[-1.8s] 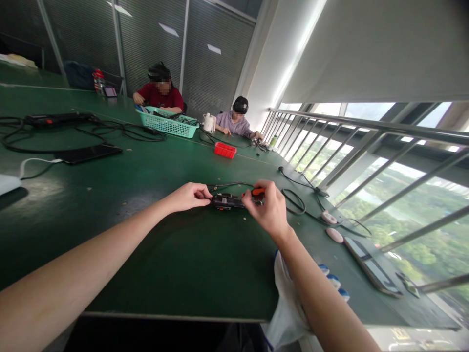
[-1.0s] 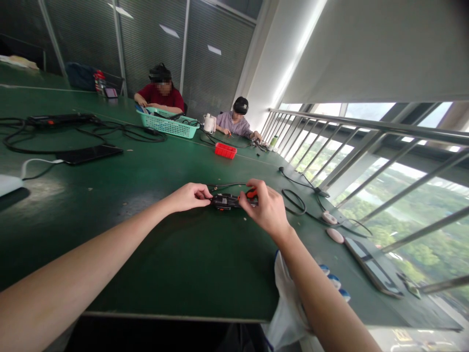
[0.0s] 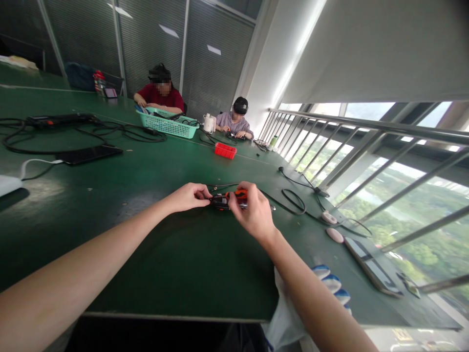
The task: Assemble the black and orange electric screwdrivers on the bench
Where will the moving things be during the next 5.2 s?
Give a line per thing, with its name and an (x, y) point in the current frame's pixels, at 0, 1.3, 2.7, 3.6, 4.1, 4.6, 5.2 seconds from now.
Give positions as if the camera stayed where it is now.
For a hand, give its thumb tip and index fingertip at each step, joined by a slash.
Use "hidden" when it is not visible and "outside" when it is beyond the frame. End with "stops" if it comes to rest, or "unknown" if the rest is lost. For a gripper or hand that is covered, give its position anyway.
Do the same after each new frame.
black corded electric screwdriver: (237, 203) (235, 203) (246, 204) (282, 209) (275, 207) stops
orange-handled manual screwdriver: (240, 197) (247, 197) (250, 202) (279, 200) (284, 177) (280, 179) (276, 183)
left hand: (211, 204)/(210, 200) (212, 204)/(210, 201) (214, 207)/(222, 196) (214, 208)/(220, 201) stops
right hand: (234, 197)/(238, 189) (241, 197)/(243, 193) (242, 209)/(242, 196) (269, 207)/(274, 204) (277, 182)/(279, 175) (270, 180)/(276, 178) (273, 184)/(273, 174)

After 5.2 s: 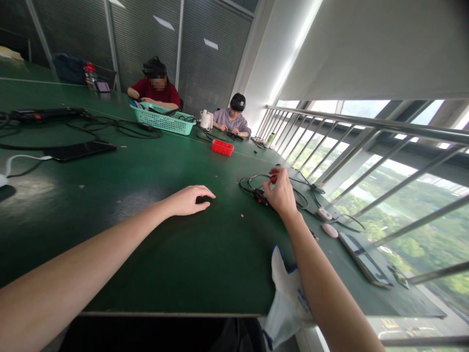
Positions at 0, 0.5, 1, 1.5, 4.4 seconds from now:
black corded electric screwdriver: (268, 201) (276, 206) (278, 205) (290, 219) (292, 215)
orange-handled manual screwdriver: (273, 180) (273, 196) (276, 195) (252, 202) (285, 202)
black screwdriver housing cover: hidden hidden hidden (253, 208) (242, 206)
left hand: (211, 204)/(217, 200) (211, 204)/(216, 200) (211, 205)/(216, 200) (214, 209)/(219, 189) unknown
right hand: (270, 180)/(270, 171) (263, 204)/(272, 200) (264, 201)/(272, 198) (240, 202)/(245, 207) (285, 200)/(289, 204)

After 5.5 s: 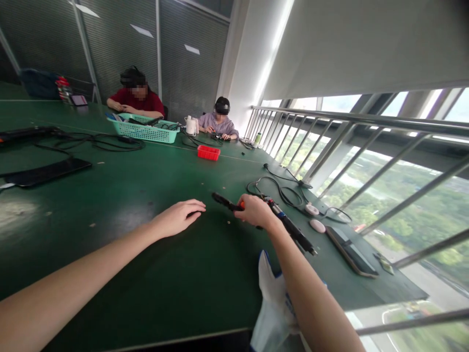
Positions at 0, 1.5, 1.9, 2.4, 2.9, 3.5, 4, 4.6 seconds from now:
black corded electric screwdriver: (289, 226) (289, 226) (239, 202) (207, 210) (206, 207) (204, 210) (206, 207) (203, 213)
orange-handled manual screwdriver: (241, 205) (282, 206) (259, 209) (220, 215) hidden hidden hidden (220, 203)
black screwdriver housing cover: (237, 208) (288, 217) hidden hidden hidden hidden hidden hidden
left hand: (202, 214)/(208, 212) (203, 225)/(213, 227) (203, 214)/(212, 211) (197, 206)/(203, 196) (197, 213)/(203, 198) (200, 214)/(201, 200) (199, 212)/(199, 199) (202, 219)/(204, 203)
right hand: (238, 212)/(243, 205) (279, 214)/(284, 209) (248, 204)/(242, 196) (210, 218)/(208, 213) (211, 219)/(212, 219) (209, 206)/(207, 204) (202, 227)/(197, 228) (211, 201)/(210, 201)

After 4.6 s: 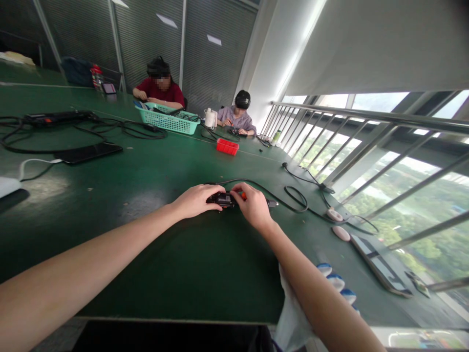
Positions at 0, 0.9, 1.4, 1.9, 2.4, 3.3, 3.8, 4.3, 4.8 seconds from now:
orange-handled manual screwdriver: (243, 196) (238, 206) (236, 205) (252, 183) (255, 189) (244, 194) stops
left hand: (223, 209)/(226, 194) (221, 207)/(225, 192) (223, 206)/(225, 200) (218, 192)/(219, 192) (215, 195)/(215, 196) (213, 200)/(216, 198) stops
right hand: (234, 193)/(232, 193) (226, 208)/(225, 205) (225, 202)/(226, 201) (252, 189)/(246, 181) (244, 192)/(252, 183) (234, 199)/(240, 189) stops

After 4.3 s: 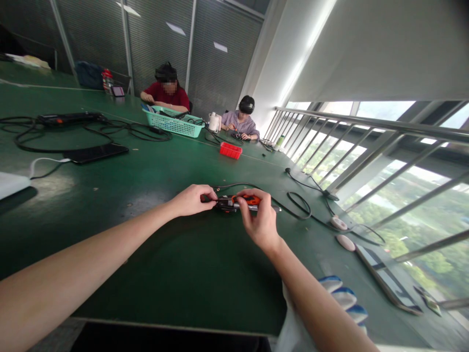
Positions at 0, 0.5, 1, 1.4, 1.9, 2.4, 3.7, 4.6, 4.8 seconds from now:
orange-handled manual screwdriver: (251, 200) (250, 199) (253, 199) (249, 201) (251, 200) (256, 200) (268, 197) (264, 190) (259, 191)
left hand: (216, 204)/(217, 203) (216, 204)/(216, 203) (215, 203)/(216, 203) (214, 203)/(216, 203) (214, 202)/(217, 202) (216, 204)/(220, 201) (223, 210)/(228, 199) (224, 210)/(226, 196) (224, 210)/(226, 196)
right hand: (240, 202)/(245, 194) (239, 202)/(245, 193) (242, 201)/(246, 194) (241, 201)/(244, 196) (243, 201)/(245, 197) (246, 199)/(248, 194) (257, 197)/(263, 194) (255, 193)/(263, 185) (252, 196)/(258, 186)

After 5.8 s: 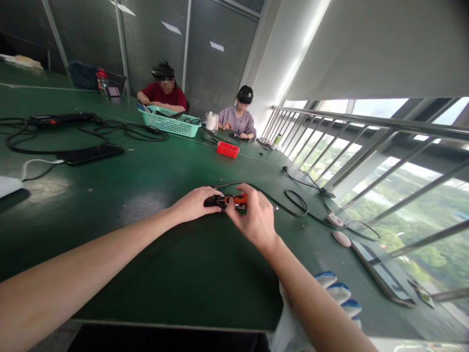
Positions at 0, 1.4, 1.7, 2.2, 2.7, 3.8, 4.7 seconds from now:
black corded electric screwdriver: (238, 204) (239, 203) (240, 203) (239, 203) (240, 205) (293, 211) (291, 213)
orange-handled manual screwdriver: (240, 199) (255, 199) (264, 194) (252, 194) (255, 193) (290, 203) (292, 196)
right hand: (232, 201)/(236, 192) (247, 197)/(250, 193) (252, 193)/(260, 185) (244, 198)/(249, 189) (250, 202)/(248, 191) (282, 209)/(289, 206) (283, 197)/(288, 193)

